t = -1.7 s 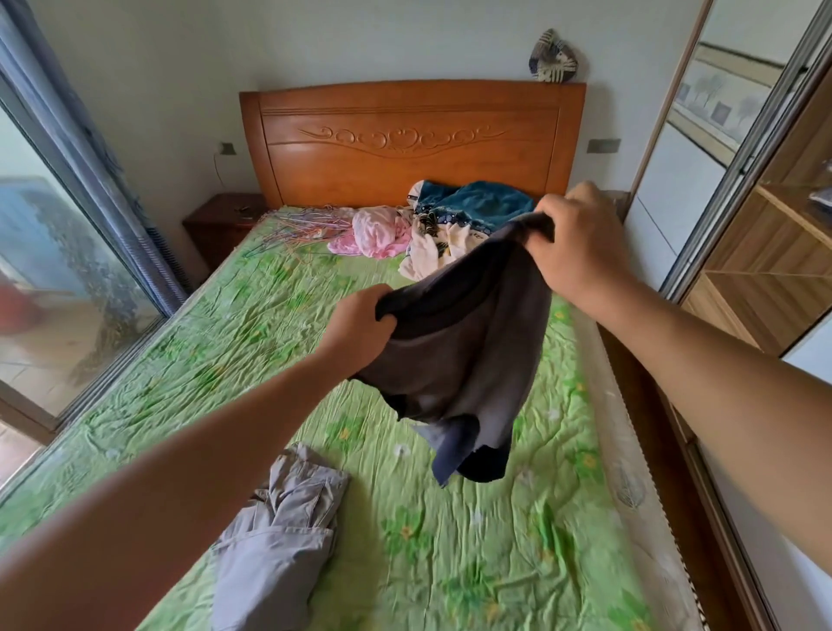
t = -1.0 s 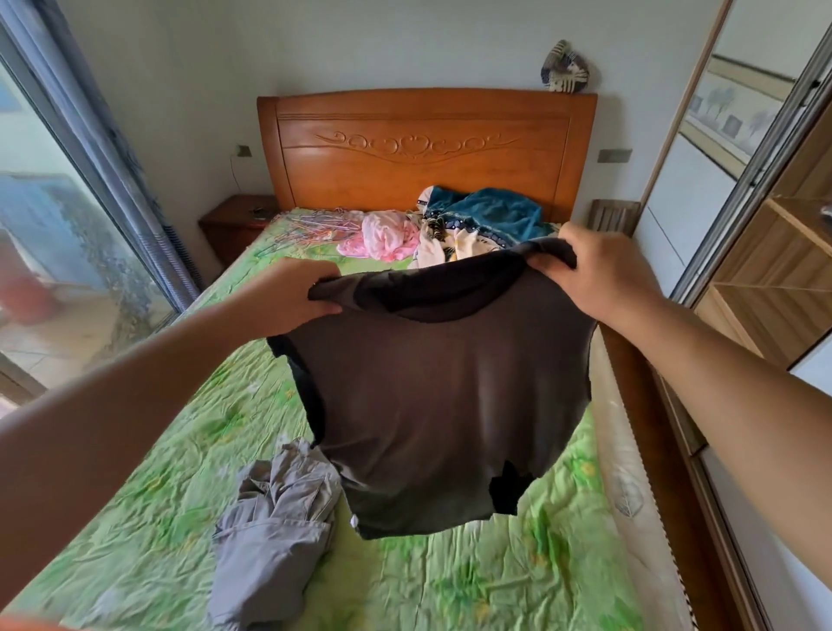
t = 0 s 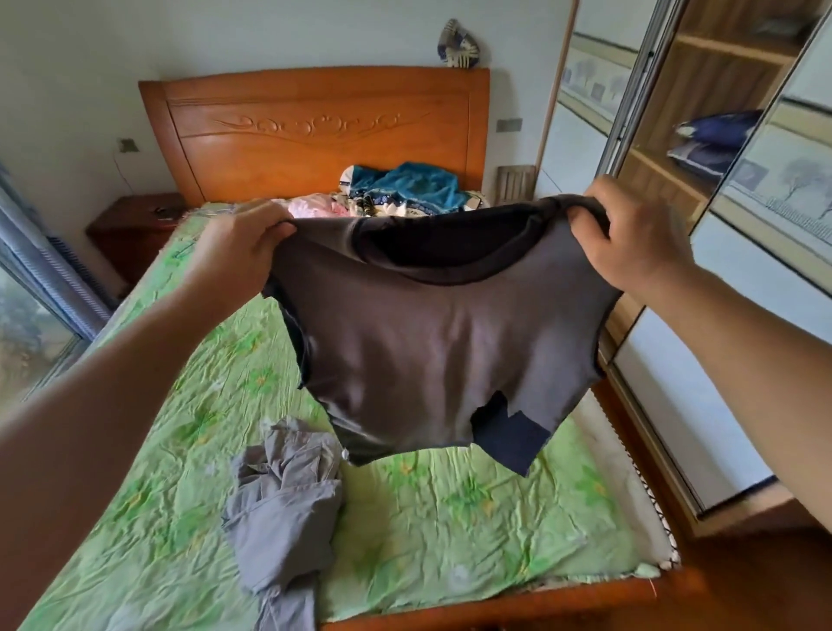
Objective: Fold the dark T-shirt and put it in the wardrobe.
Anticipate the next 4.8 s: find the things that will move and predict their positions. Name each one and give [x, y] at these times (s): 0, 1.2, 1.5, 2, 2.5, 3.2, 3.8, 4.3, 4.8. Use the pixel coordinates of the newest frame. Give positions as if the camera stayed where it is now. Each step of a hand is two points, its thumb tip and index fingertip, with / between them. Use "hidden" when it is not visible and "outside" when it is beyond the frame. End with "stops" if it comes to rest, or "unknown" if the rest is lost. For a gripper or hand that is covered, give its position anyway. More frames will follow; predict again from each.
dark gray and navy sleeveless T-shirt: [435, 336] [444, 205] [431, 278] [436, 406] [436, 421] [438, 432] [438, 432] [438, 432] [436, 422]
left hand: [283, 227]/[290, 231] [353, 128]/[345, 129] [357, 279]/[359, 276] [377, 484]/[386, 482] [377, 538]/[386, 535] [410, 428]/[402, 407] [394, 362]/[383, 350] [396, 435]/[388, 415] [389, 529]/[390, 505]
right hand: [577, 210]/[590, 212] [536, 111]/[534, 112] [509, 249]/[508, 249] [516, 466]/[510, 463] [521, 516]/[517, 514] [448, 421]/[447, 401] [440, 357]/[447, 342] [459, 422]/[462, 404] [511, 510]/[508, 491]

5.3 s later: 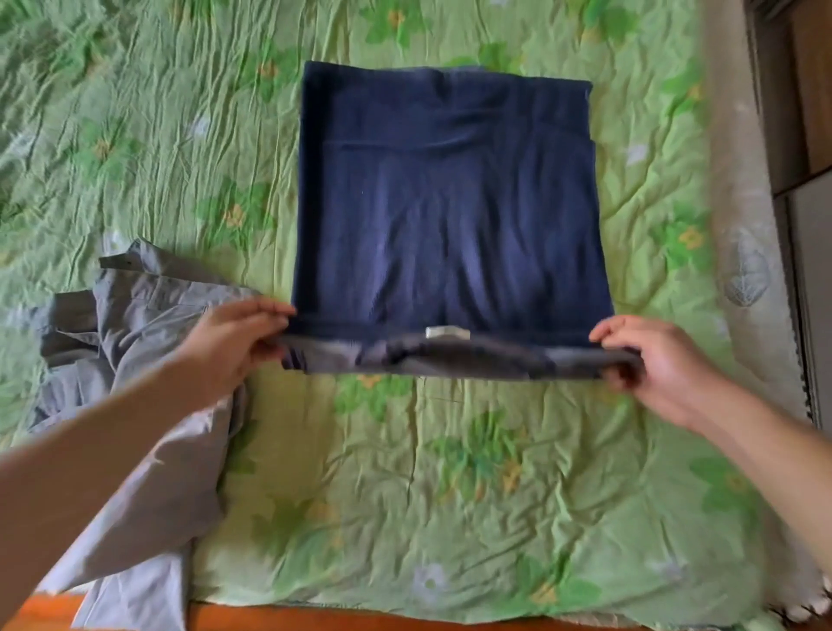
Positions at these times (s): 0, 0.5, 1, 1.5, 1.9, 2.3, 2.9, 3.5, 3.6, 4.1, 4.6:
dark gray and navy sleeveless T-shirt: [449, 254] [448, 221] [445, 223] [451, 328] [452, 332] [455, 284] [453, 282] [453, 282] [453, 282] [435, 310] [415, 308]
left hand: [282, 324]/[293, 315] [371, 327]/[364, 278] [351, 341]/[358, 323] [368, 390]/[361, 337] [346, 304]/[341, 302] [339, 177]/[334, 177] [411, 232]/[402, 187] [353, 328]/[334, 285] [337, 337]/[313, 296] [321, 341]/[292, 318] [319, 351]/[303, 355]
right hand: [607, 346]/[595, 341] [503, 331]/[498, 294] [535, 331]/[519, 322] [503, 376]/[515, 359] [543, 310]/[549, 305] [545, 176]/[552, 170] [479, 232]/[508, 183] [510, 316]/[525, 274] [519, 324]/[538, 282] [388, 253]/[354, 217] [295, 231]/[322, 217]

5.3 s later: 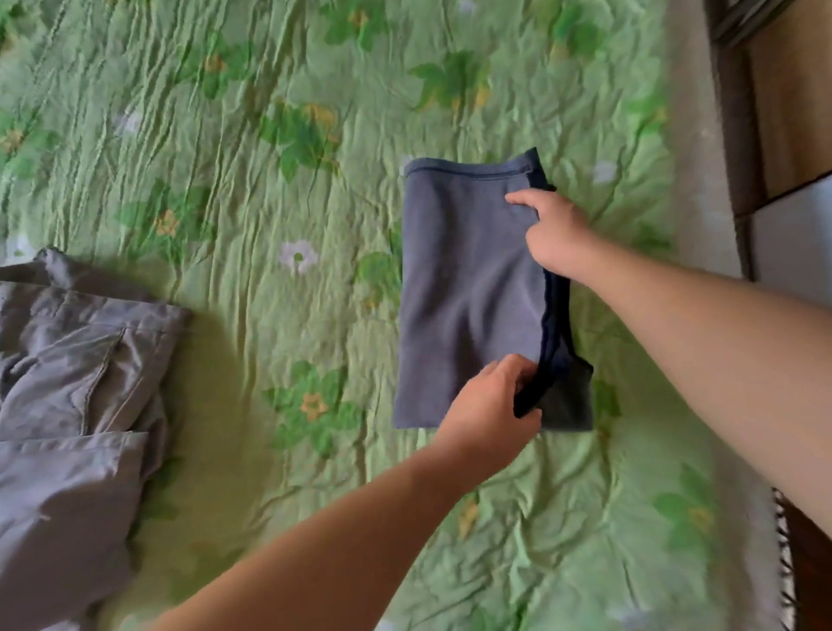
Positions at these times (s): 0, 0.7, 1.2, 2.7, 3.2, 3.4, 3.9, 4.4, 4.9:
dark gray and navy sleeveless T-shirt: [478, 297] [485, 298] [499, 300] [431, 363] [429, 334] [417, 327] [417, 327] [417, 331] [413, 351]
left hand: [533, 409]/[533, 380] [543, 437]/[557, 420] [571, 443]/[570, 422] [336, 396]/[327, 347] [295, 348]/[310, 309] [298, 334]/[280, 289] [345, 293]/[330, 246] [310, 293]/[302, 277] [284, 311]/[282, 273]
right hand: [545, 229]/[511, 194] [552, 254]/[534, 226] [551, 245]/[552, 221] [511, 344]/[527, 325] [531, 309]/[576, 249] [522, 294]/[553, 234] [453, 278]/[469, 230] [492, 286]/[502, 258] [527, 328]/[530, 294]

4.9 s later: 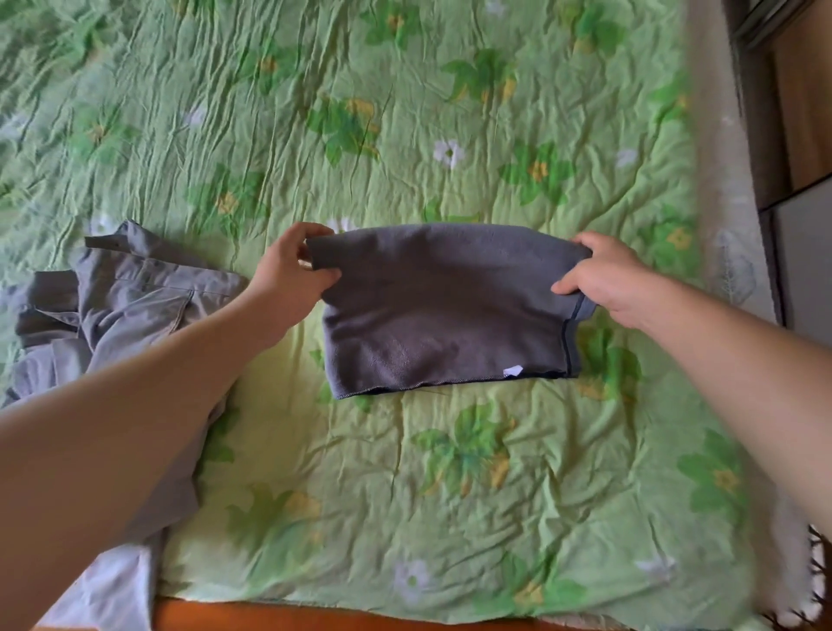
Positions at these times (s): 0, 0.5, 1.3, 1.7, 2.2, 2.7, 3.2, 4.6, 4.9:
dark gray and navy sleeveless T-shirt: [450, 306] [534, 345] hidden hidden hidden hidden hidden hidden outside
left hand: [332, 273]/[332, 238] [208, 264]/[189, 244] unknown
right hand: [553, 293]/[557, 260] [792, 376]/outside unknown

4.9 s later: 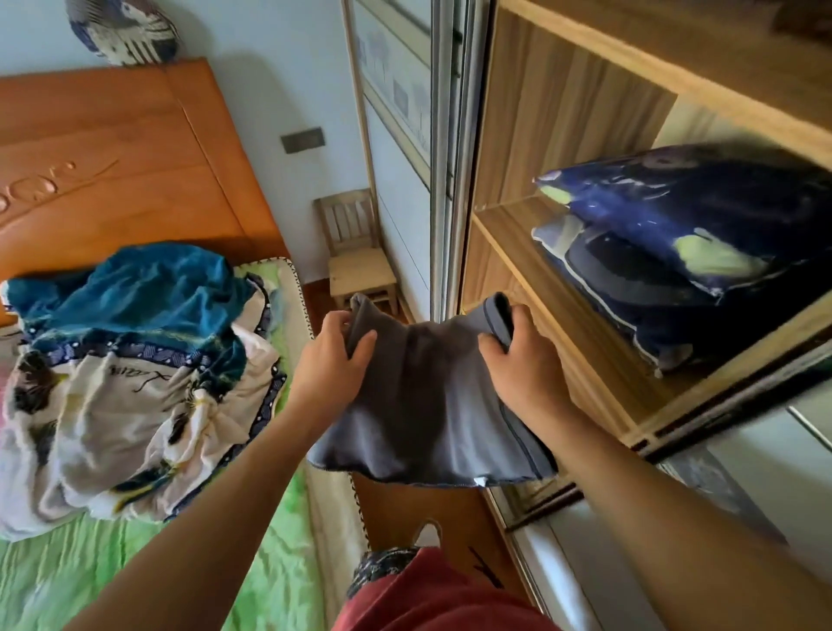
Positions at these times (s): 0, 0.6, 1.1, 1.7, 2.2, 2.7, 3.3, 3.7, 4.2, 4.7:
dark gray and navy sleeveless T-shirt: [426, 403] [428, 320] [439, 222] [487, 137] [601, 14] outside outside outside outside outside
left hand: [369, 332]/[350, 319] [386, 242]/[384, 247] [431, 153]/[438, 155] outside/[528, 1] outside outside outside outside outside outside
right hand: [481, 332]/[497, 318] [484, 263]/[497, 250] [491, 189]/[512, 174] [596, 43]/[641, 23] outside outside outside outside outside outside

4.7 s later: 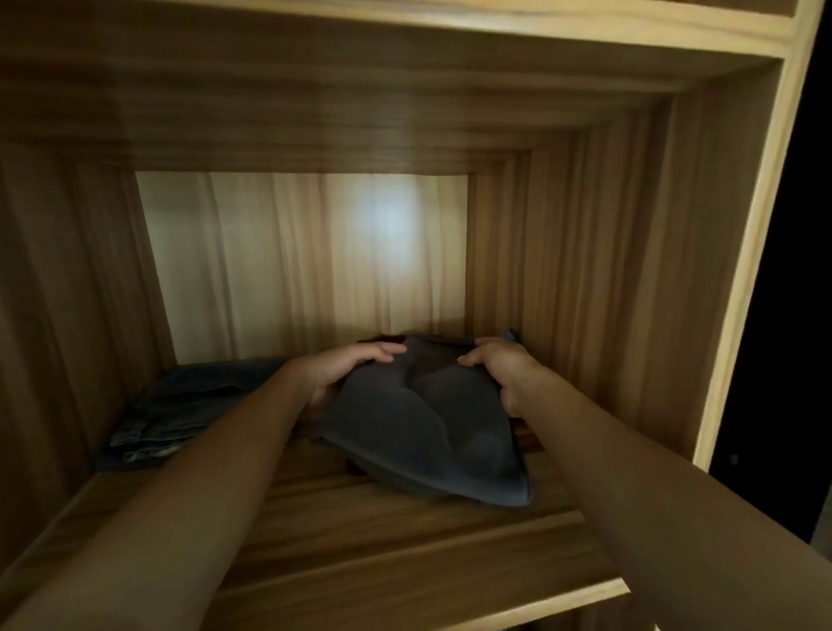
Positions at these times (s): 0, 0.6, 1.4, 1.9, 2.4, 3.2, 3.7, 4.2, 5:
dark gray and navy sleeveless T-shirt: [426, 416] [425, 408] [440, 356] [437, 390] [435, 396] [435, 396] [435, 396] [435, 396] hidden
left hand: [391, 362]/[409, 353] [388, 371]/[389, 354] [395, 360]/[393, 333] [389, 405]/[401, 404] [413, 380]/[401, 367] [404, 396]/[376, 382] [364, 615]/[334, 568] outside outside
right hand: [456, 364]/[470, 342] [455, 361]/[463, 355] [507, 315]/[485, 300] [493, 385]/[491, 364] [438, 380]/[451, 364] [440, 391]/[452, 367] [469, 575]/[474, 539] outside outside

